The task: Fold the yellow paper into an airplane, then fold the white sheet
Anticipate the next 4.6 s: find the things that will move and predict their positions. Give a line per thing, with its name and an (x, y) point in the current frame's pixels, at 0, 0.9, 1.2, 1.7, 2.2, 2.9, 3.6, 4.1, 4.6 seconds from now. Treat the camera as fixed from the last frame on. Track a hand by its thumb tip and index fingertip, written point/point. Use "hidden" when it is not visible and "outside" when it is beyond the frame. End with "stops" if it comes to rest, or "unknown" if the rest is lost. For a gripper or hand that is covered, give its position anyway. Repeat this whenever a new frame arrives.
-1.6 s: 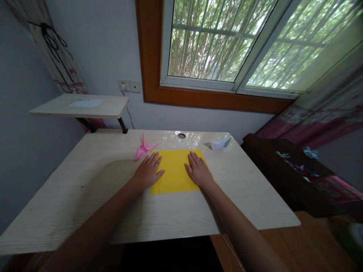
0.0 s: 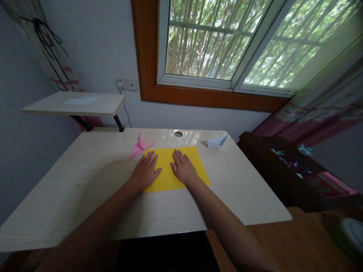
yellow paper sheet: (172, 169) (172, 169) (172, 169) (172, 169) (172, 169) (174, 168) (176, 169) (114, 136) (114, 154)
left hand: (159, 169)/(158, 157) (177, 172)/(177, 160) (186, 169)/(182, 158) (159, 169)/(157, 157) (158, 169)/(155, 157) (148, 168)/(147, 157) (146, 165)/(143, 153) (87, 145)/(63, 136) (97, 178)/(99, 173)
right hand: (172, 164)/(173, 154) (192, 162)/(193, 153) (192, 162)/(193, 153) (192, 162)/(193, 154) (168, 165)/(169, 155) (188, 164)/(189, 154) (197, 159)/(195, 151) (207, 156)/(203, 151) (206, 156)/(202, 152)

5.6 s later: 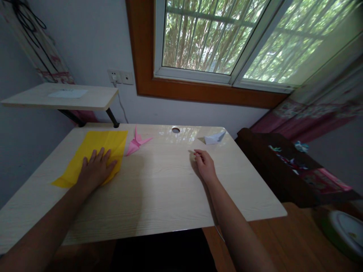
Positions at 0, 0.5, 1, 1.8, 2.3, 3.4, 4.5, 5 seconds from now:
white origami paper: (214, 138) (216, 138) (215, 140) (173, 156) (167, 159) (172, 150) (168, 149) (166, 148)
left hand: (115, 161)/(110, 151) (109, 165)/(102, 154) unknown
right hand: (198, 154)/(195, 151) (210, 146)/(209, 140) (209, 147)/(209, 146) (180, 150)/(179, 152) (176, 151)/(173, 151) (171, 160)/(171, 147) (170, 167)/(176, 159) (173, 162)/(171, 165)

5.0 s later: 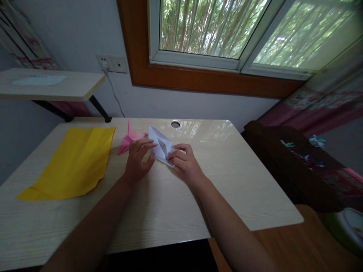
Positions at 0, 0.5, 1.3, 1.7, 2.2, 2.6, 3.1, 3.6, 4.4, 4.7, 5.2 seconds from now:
white origami paper: (162, 147) (155, 155) (156, 156) (167, 158) (169, 156) (169, 157) (165, 156) (169, 150) (162, 156) (162, 154) (162, 157)
left hand: (153, 153)/(157, 146) (147, 145)/(148, 141) (154, 152)/(155, 146) (160, 158)/(157, 148) (161, 164)/(155, 153) (161, 164)/(160, 153) (156, 159)/(163, 157) (157, 158)/(164, 153) (159, 154)/(152, 140) (156, 153)/(150, 139) (159, 155)/(152, 137)
right hand: (171, 162)/(169, 166) (168, 164)/(163, 168) (172, 157)/(170, 152) (174, 154)/(171, 149) (179, 151)/(175, 149) (185, 151)/(180, 151) (179, 151)/(177, 146) (177, 152)/(179, 145) (172, 158)/(174, 147) (173, 158)/(176, 147) (171, 163)/(172, 149)

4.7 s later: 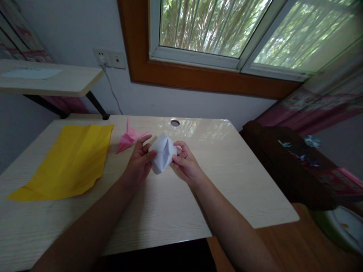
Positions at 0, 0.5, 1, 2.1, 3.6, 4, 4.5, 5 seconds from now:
white origami paper: (163, 153) (162, 156) (162, 148) (164, 153) (162, 167) (162, 167) (163, 162) (164, 163)
left hand: (157, 152)/(151, 137) (159, 154)/(152, 135) (157, 154)/(147, 133) (158, 149)/(156, 150) (162, 152)/(157, 162) (160, 151)/(155, 160) (158, 152)/(158, 147) (158, 162)/(163, 161)
right hand: (174, 157)/(176, 146) (171, 162)/(172, 147) (172, 156)/(175, 144) (171, 160)/(166, 164) (170, 156)/(167, 151) (168, 162)/(162, 162) (172, 160)/(167, 163) (169, 162)/(167, 164)

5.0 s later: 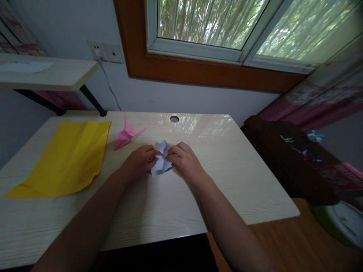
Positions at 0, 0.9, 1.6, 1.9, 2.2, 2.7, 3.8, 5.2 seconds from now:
white origami paper: (162, 159) (165, 159) (165, 156) (162, 150) (160, 148) (158, 149) (162, 144) (162, 138)
left hand: (156, 158)/(161, 157) (155, 164)/(161, 165) (153, 159)/(156, 161) (154, 156)/(156, 157) (151, 152)/(154, 153) (155, 155)/(158, 153) (149, 144)/(149, 145) (153, 147)/(148, 131)
right hand: (167, 158)/(165, 160) (173, 156)/(167, 158) (177, 156)/(169, 158) (169, 169)/(164, 170) (168, 165)/(165, 168) (167, 158)/(166, 159) (172, 151)/(171, 149) (181, 141)/(176, 140)

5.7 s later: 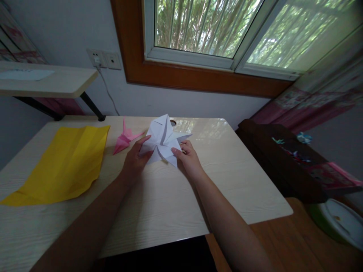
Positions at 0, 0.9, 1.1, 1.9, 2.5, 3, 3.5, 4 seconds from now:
white origami paper: (162, 141) (159, 167) (160, 166) (158, 153) (163, 140) (169, 153) (171, 156) (171, 156)
left hand: (153, 152)/(149, 137) (150, 150)/(151, 138) (148, 151)/(153, 149) (141, 143)/(140, 146) (142, 143)/(140, 145) (151, 151)/(148, 153) (148, 149)/(146, 141) (152, 158)/(154, 143)
right hand: (172, 149)/(173, 152) (168, 155)/(172, 163) (169, 155)/(173, 165) (180, 153)/(177, 152) (193, 142)/(194, 140) (201, 141)/(200, 139) (202, 143)/(198, 141) (197, 142)/(197, 139)

